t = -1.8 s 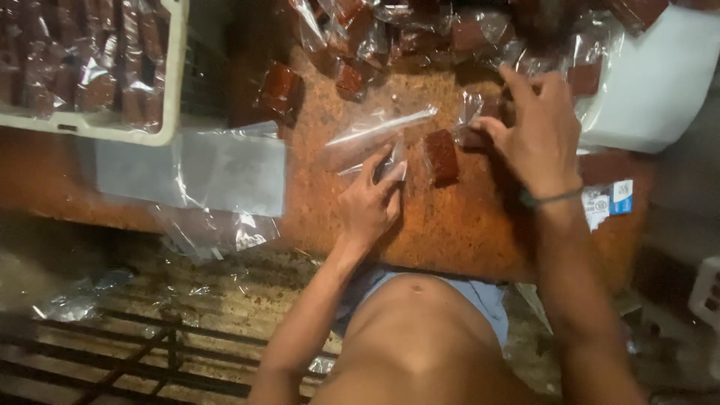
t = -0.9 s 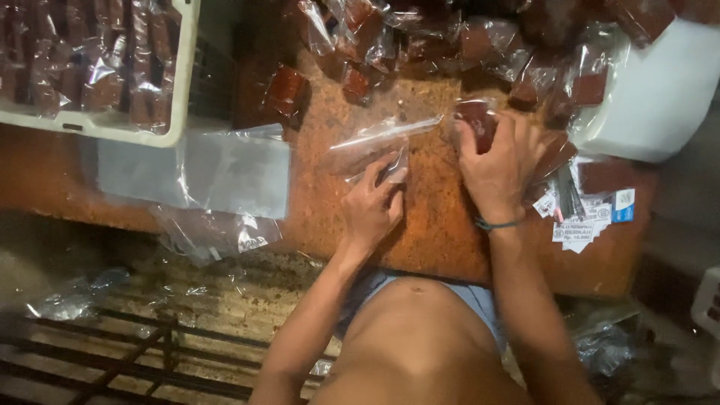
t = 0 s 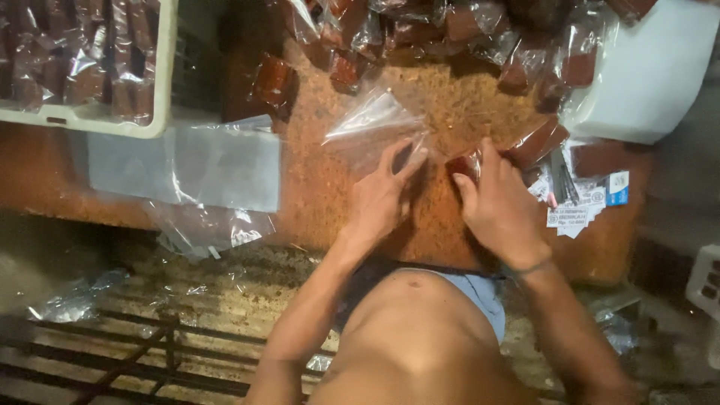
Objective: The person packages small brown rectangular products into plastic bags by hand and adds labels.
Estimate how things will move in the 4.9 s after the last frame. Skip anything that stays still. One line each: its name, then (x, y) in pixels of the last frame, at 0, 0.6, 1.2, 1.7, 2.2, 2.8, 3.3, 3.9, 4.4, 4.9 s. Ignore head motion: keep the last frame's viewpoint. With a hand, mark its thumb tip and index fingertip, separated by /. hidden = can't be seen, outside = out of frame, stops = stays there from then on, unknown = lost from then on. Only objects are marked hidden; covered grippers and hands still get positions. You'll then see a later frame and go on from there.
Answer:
clear plastic bag: (377, 133) (404, 133) (421, 123) (417, 116) (412, 124) (403, 126) (412, 132) stops
wrapped brown blocks: (467, 166) (449, 165) (436, 162) (434, 153) (418, 123) (412, 112) (414, 122) stops
wrapped brown blocks: (522, 68) (522, 68) (522, 68) (522, 68) (522, 68) (522, 68) (529, 70) (464, 163) (498, 173) (473, 204)
left hand: (399, 200)/(424, 154) (419, 184)/(411, 159) (417, 188)/(410, 142) (414, 192)/(410, 144) (407, 194)/(403, 141) (394, 152)/(399, 141) (390, 164)/(398, 148) (438, 196)/(430, 173) (420, 185)/(415, 158) (404, 182)/(392, 147)
right hand: (457, 178)/(486, 140) (467, 183)/(459, 154) (448, 186)/(449, 146) (425, 164)/(433, 139) (438, 154)/(431, 111) (412, 175)/(405, 144) (523, 73)/(531, 60) (469, 171)/(474, 157) (481, 179)/(512, 147) (466, 226)/(478, 180)

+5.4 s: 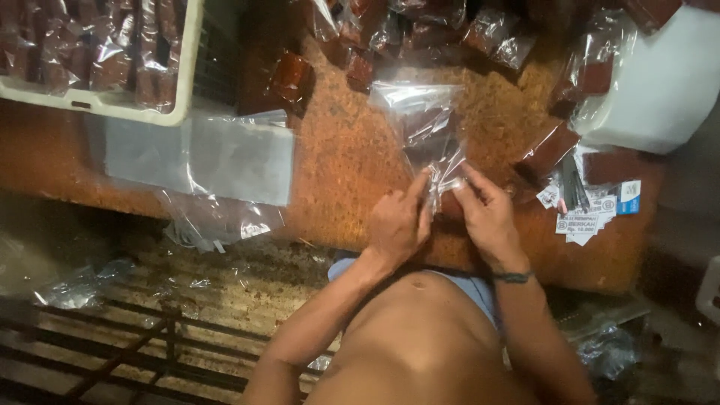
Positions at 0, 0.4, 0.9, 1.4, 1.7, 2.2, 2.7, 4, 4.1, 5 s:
clear plastic bag: (425, 135) (423, 135) (422, 140) (418, 136) (420, 136) (424, 115) (424, 97) (417, 112) (418, 110) (422, 120)
wrapped brown blocks: (429, 127) (427, 129) (426, 134) (410, 131) (415, 122) (423, 100) (423, 87) (415, 92) stops
wrapped brown blocks: (452, 191) (450, 173) (435, 168) (430, 158) (430, 160) (433, 135) (424, 127) (415, 133) (415, 128) (423, 130)
wrapped brown blocks: (593, 75) (593, 75) (593, 75) (593, 75) (593, 75) (593, 75) (501, 118) (467, 191) (472, 197) (447, 199)
left hand: (430, 203)/(427, 170) (433, 202)/(435, 167) (432, 205)/(431, 178) (446, 195)/(455, 178) (414, 143)/(395, 119) (436, 131)/(413, 83) (446, 150)/(436, 105) (427, 188)/(451, 146) (441, 197)/(439, 155) (419, 189)/(405, 157)
right hand: (458, 187)/(459, 165) (449, 176)/(472, 165) (452, 189)/(473, 185) (448, 166)/(455, 139) (428, 174)/(449, 133) (449, 178)/(451, 156) (479, 140)/(504, 125) (441, 211)/(454, 189) (461, 224)/(502, 193) (452, 199)/(440, 189)

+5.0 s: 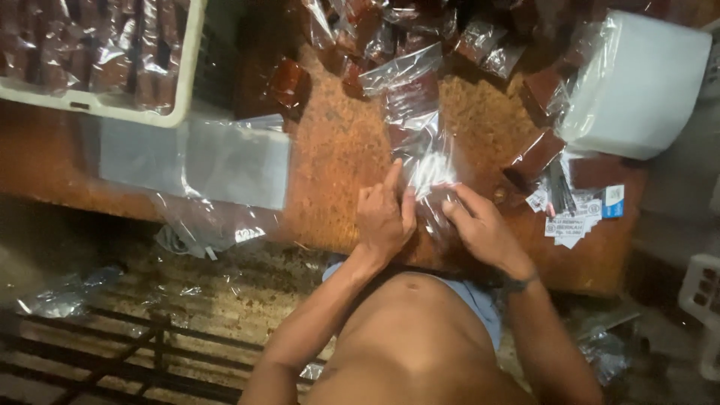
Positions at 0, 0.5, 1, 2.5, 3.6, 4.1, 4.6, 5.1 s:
clear plastic bag: (414, 124) (412, 120) (411, 117) (414, 121) (413, 124) (419, 130) (419, 132) (416, 140)
wrapped brown blocks: (411, 96) (408, 94) (407, 99) (407, 79) (405, 81) (406, 88) (403, 90) (400, 91)
wrapped brown blocks: (415, 133) (414, 129) (414, 127) (413, 109) (412, 113) (419, 121) (417, 123) (413, 124)
wrapped brown blocks: (439, 200) (432, 172) (422, 159) (419, 137) (417, 141) (428, 152) stops
wrapped brown blocks: (488, 49) (488, 49) (488, 49) (483, 49) (466, 198) (453, 197) (456, 189) (439, 189)
left hand: (412, 191)/(398, 160) (410, 196)/(405, 158) (419, 203)/(422, 166) (426, 167)/(422, 145) (420, 202)/(423, 189) (422, 202)/(415, 179) (429, 213)/(418, 222) (421, 225)/(409, 230)
right hand: (443, 200)/(432, 191) (434, 192)/(439, 162) (425, 191)/(420, 188) (494, 77)/(508, 49) (468, 178)/(456, 168) (459, 197)/(463, 169) (452, 200)/(466, 176) (435, 204)/(444, 208)

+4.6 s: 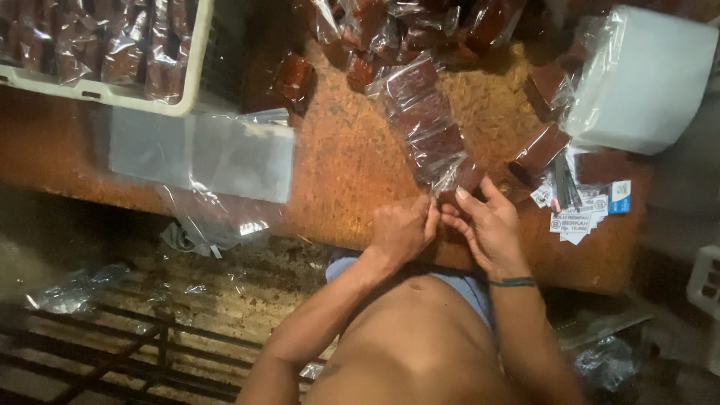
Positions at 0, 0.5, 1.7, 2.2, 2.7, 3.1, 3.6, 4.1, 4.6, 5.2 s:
clear plastic bag: (425, 126) (422, 133) (430, 124) (425, 127) (426, 133) (426, 141) (431, 148) (429, 143) (430, 136) (417, 121)
wrapped brown blocks: (423, 116) (419, 117) (424, 104) (420, 107) (420, 107) (420, 116) (431, 122) (426, 116) (421, 119) (410, 100)
wrapped brown blocks: (435, 147) (430, 148) (433, 132) (428, 135) (430, 136) (428, 146) (442, 153) (435, 154) (436, 149) (422, 128)
wrapped brown blocks: (461, 182) (445, 181) (442, 161) (438, 163) (439, 165) (437, 183) (450, 187) (443, 187) (451, 174) (428, 154)
white paper label: hidden hidden (572, 223) (595, 236) (475, 235) (442, 170) (439, 168) (435, 141) (431, 128) (420, 112)
left hand: (434, 206)/(423, 215) (427, 218)/(415, 223) (438, 193)/(448, 182) (436, 204)/(441, 194) (453, 223)/(453, 220) (464, 235)/(464, 230) (425, 147)/(422, 114) (419, 141)/(414, 103) (448, 209)/(455, 197) (444, 185)/(434, 179)
right hand: (457, 194)/(471, 171) (441, 198)/(450, 201) (560, 232)/(596, 214) (584, 234)/(596, 236) (471, 229)/(479, 220) (440, 172)/(475, 158) (447, 169)/(459, 141) (444, 166)/(460, 145) (448, 192)/(467, 150) (508, 130)/(525, 104)

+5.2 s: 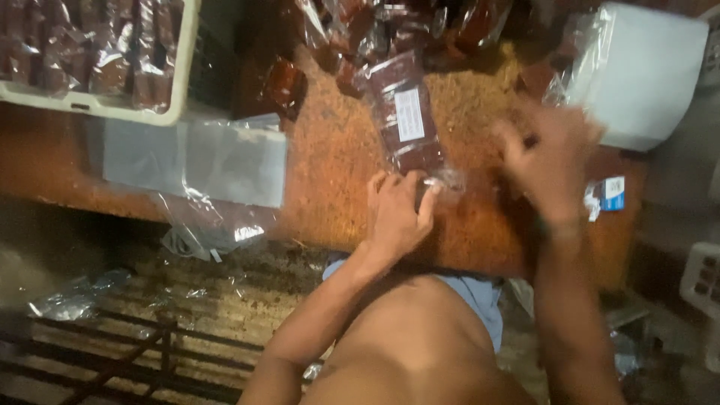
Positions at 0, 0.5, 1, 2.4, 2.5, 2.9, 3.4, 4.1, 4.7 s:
clear plastic bag: (407, 124) (407, 137) (403, 132) (407, 132) (410, 128) (410, 134) (413, 133) (414, 141) (412, 141)
wrapped brown blocks: (412, 130) (403, 134) (397, 130) (409, 134) (411, 130) (411, 134) (412, 132) (414, 137) (413, 141)
wrapped brown blocks: (477, 23) (477, 23) (458, 136) (496, 151) (491, 212) (452, 228) (455, 212) (435, 198) (436, 197)
left hand: (435, 188)/(426, 181) (408, 175)/(407, 154) (381, 160)/(406, 145) (427, 195)/(428, 172) (424, 201)/(422, 183) (445, 229)/(453, 219) (431, 229)/(422, 236) (436, 247)/(421, 251) (445, 235)/(440, 205)
right hand: (498, 131)/(514, 104) (450, 83)/(464, 50) (472, 153)/(477, 132) (493, 148)/(494, 108) (505, 203)/(474, 172) (455, 226)/(447, 199) (470, 218)/(463, 202) (450, 233)/(456, 241) (451, 214)/(441, 189)

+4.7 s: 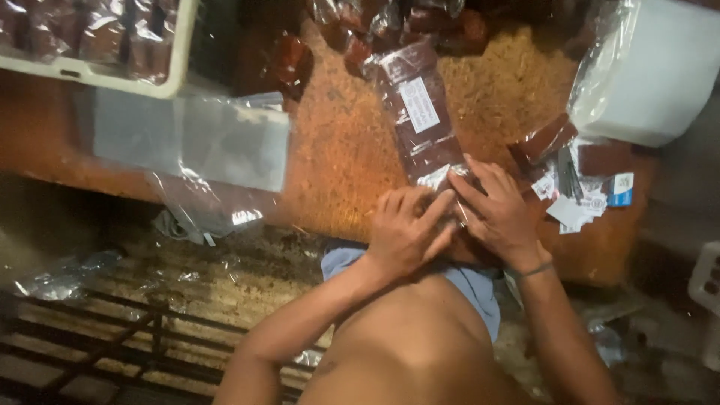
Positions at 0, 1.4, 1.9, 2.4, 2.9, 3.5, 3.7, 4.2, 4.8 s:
clear plastic bag: (423, 126) (492, 169) (509, 189) (501, 180) (501, 172) (526, 164) (507, 166) (487, 194) (491, 180)
left hand: (452, 225)/(450, 193) (480, 211)/(484, 116) (504, 209)/(502, 160) (496, 210)/(497, 138) (491, 206)/(499, 138) (520, 198)/(516, 126) (537, 202)/(532, 137) (511, 180)/(511, 165) (494, 162)/(494, 148)
right hand: (458, 204)/(450, 178) (524, 179)/(519, 152) (535, 245)/(563, 205) (577, 208)/(562, 154) (560, 205)/(531, 160) (582, 187)/(629, 174) (536, 129)/(513, 128) (506, 188)/(531, 155) (539, 198)/(559, 172)

